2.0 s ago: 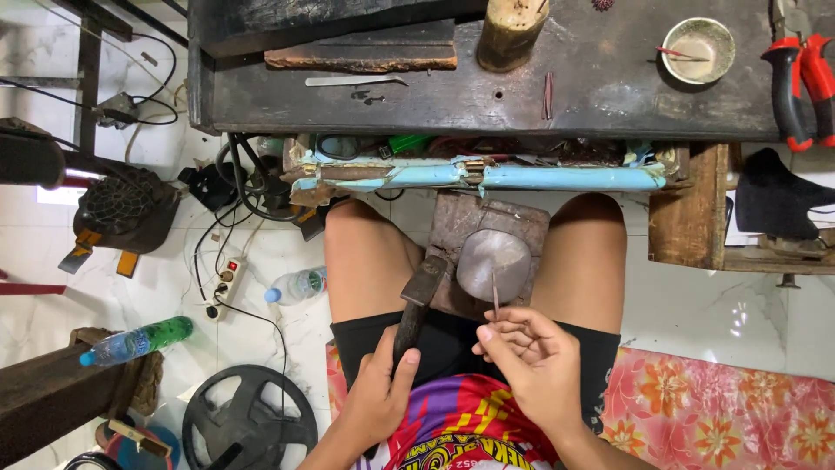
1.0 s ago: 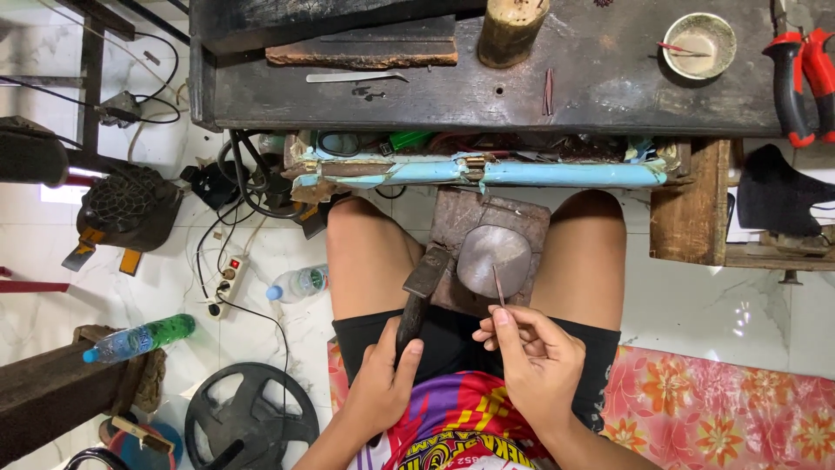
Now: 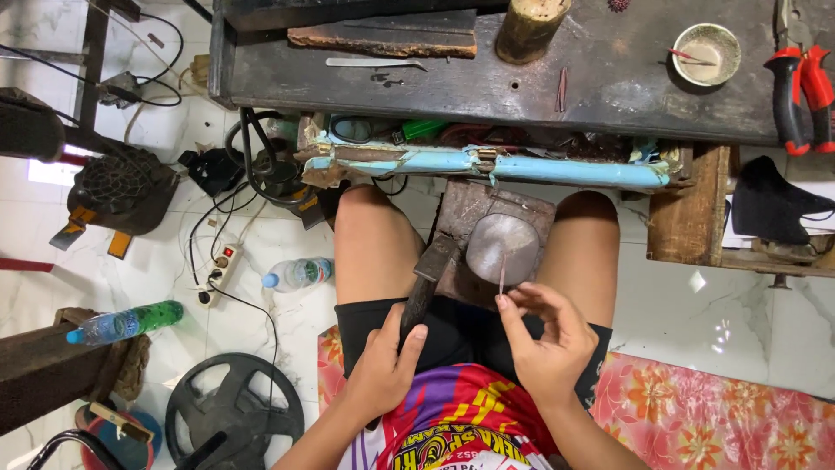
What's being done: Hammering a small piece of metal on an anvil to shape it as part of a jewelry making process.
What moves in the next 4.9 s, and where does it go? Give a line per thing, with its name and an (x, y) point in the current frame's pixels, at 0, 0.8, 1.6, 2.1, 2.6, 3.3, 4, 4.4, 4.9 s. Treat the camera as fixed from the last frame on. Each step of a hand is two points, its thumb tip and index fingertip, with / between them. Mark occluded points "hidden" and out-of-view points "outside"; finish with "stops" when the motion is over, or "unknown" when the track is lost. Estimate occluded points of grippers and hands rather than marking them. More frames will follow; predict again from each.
dark steel hammer: (423, 290) (422, 291) (424, 289) (422, 289) (422, 287) (420, 289) (266, 260) (417, 251) (428, 284)
thin metal rod: (502, 273) (498, 283) (501, 267) (493, 253) (499, 261) (514, 265) stops
left hand: (420, 328)/(420, 319) (419, 329)/(418, 309) (420, 328)/(417, 308) (420, 327)/(417, 314) (420, 327)/(416, 311) (419, 328)/(418, 320) (368, 370)/(363, 340) (425, 335)/(420, 315) (429, 324)/(427, 305)
right hand: (503, 299)/(521, 288) (512, 279)/(523, 257) (497, 264)/(512, 215) (486, 281)/(496, 234) (489, 289)/(508, 241) (512, 308)/(559, 258) unknown

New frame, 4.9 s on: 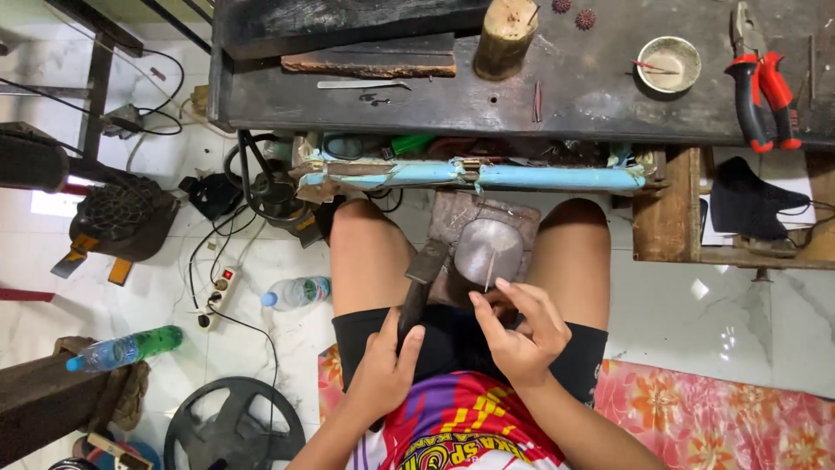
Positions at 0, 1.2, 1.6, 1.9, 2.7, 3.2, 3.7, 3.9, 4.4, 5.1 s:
dark steel hammer: (416, 291) (419, 292) (415, 299) (451, 321) (453, 316) (455, 332) (451, 330) (450, 317) stops
left hand: (417, 329)/(416, 311) (419, 329)/(422, 322) (411, 344)/(412, 322) (439, 379)/(434, 350) (444, 377)/(436, 356) (446, 385)/(435, 363) (444, 389)/(433, 364) (445, 378)/(437, 360) stops
right hand: (479, 294)/(500, 283) (483, 304)/(489, 299) (479, 294)/(471, 307) (471, 299)/(466, 315) stops

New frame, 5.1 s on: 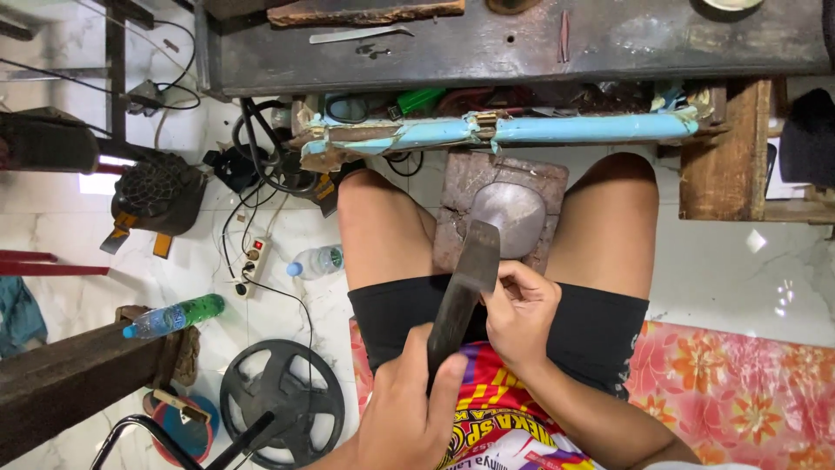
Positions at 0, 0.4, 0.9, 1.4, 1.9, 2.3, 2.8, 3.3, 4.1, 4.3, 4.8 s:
dark steel hammer: (462, 294) (468, 311) (463, 298) (464, 288) (466, 314) (463, 290) (465, 309) (460, 298) (467, 287) (472, 308) (462, 303)
left hand: (456, 355)/(449, 334) (457, 370)/(449, 342) (456, 361)/(448, 337) (456, 356)/(451, 333) (455, 372)/(450, 341) (453, 356)/(449, 334) (454, 367)/(448, 341) (453, 362)/(447, 332) (458, 356)/(452, 333) (460, 367)/(453, 340) (454, 367)/(446, 335)
right hand: (488, 269)/(481, 285) (487, 271)/(479, 285) (486, 270)/(479, 285) (487, 269)/(480, 288) (489, 276)/(479, 288) (487, 270)/(479, 289) (487, 275)/(476, 288) (486, 272)/(477, 288) (490, 270)/(493, 299) (489, 276)/(484, 298) (485, 275)/(479, 291)

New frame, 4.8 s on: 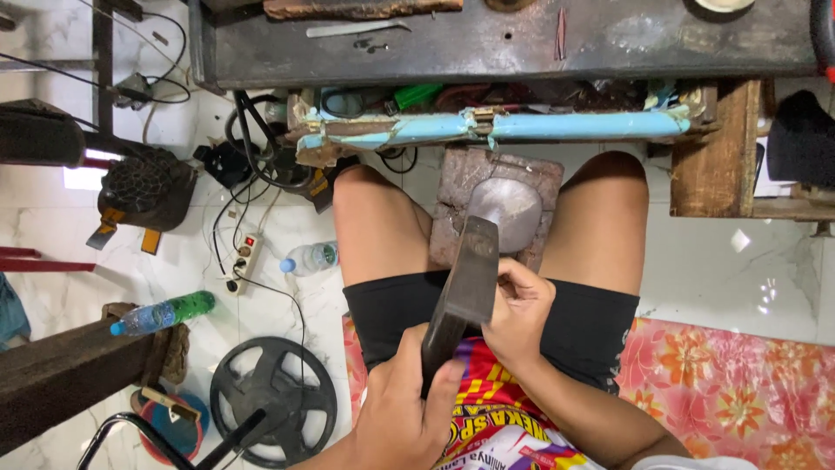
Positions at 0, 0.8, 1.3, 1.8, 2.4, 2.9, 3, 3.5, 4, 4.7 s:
dark steel hammer: (461, 299) (461, 282) (464, 283) (463, 293) (465, 279) (463, 277) (448, 278) (432, 269) stops
left hand: (453, 362)/(444, 331) (455, 347)/(448, 326) (455, 349)/(447, 326) (455, 349)/(448, 326) (455, 344)/(451, 323) (449, 338)/(451, 316) (439, 334)/(438, 316) (429, 308)/(421, 313) (434, 309)/(425, 308) (435, 311)/(425, 309)
right hand: (482, 272)/(476, 287) (483, 271)/(481, 294) (484, 268)/(478, 291) (481, 274)/(474, 287) (484, 273)/(477, 295) (484, 270)/(478, 289) (482, 262)/(474, 279) (488, 260)/(473, 268) stops

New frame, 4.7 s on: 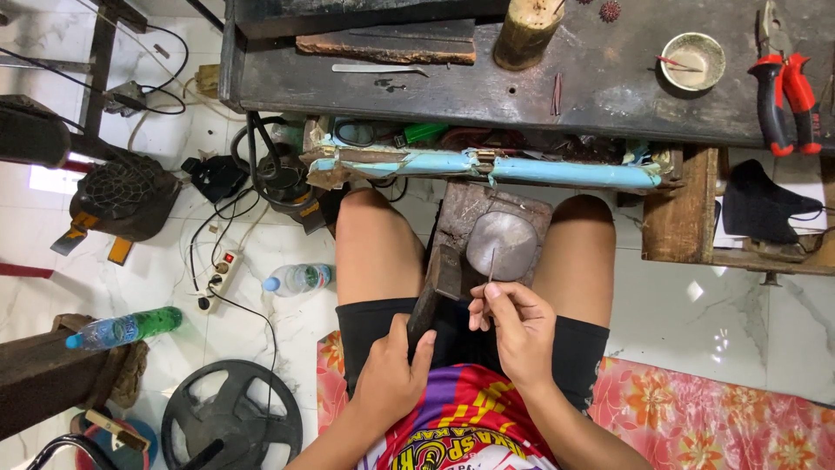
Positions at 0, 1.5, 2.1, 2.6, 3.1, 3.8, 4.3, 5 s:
dark steel hammer: (432, 295) (430, 297) (427, 301) (465, 303) (465, 309) (465, 307) (465, 325) (464, 307)
left hand: (429, 336)/(418, 334) (430, 337)/(417, 334) (419, 355)/(417, 340) (452, 364)/(445, 347) (454, 371)/(448, 356) (453, 372)/(445, 357) (451, 380)/(445, 361) (453, 373)/(444, 356)
right hand: (491, 288)/(473, 296) (505, 295)/(484, 297) (486, 307)/(480, 297) (483, 298)/(474, 315) (483, 291)/(476, 313) (483, 294)/(478, 315) (480, 299)/(466, 302) (482, 292)/(476, 315)

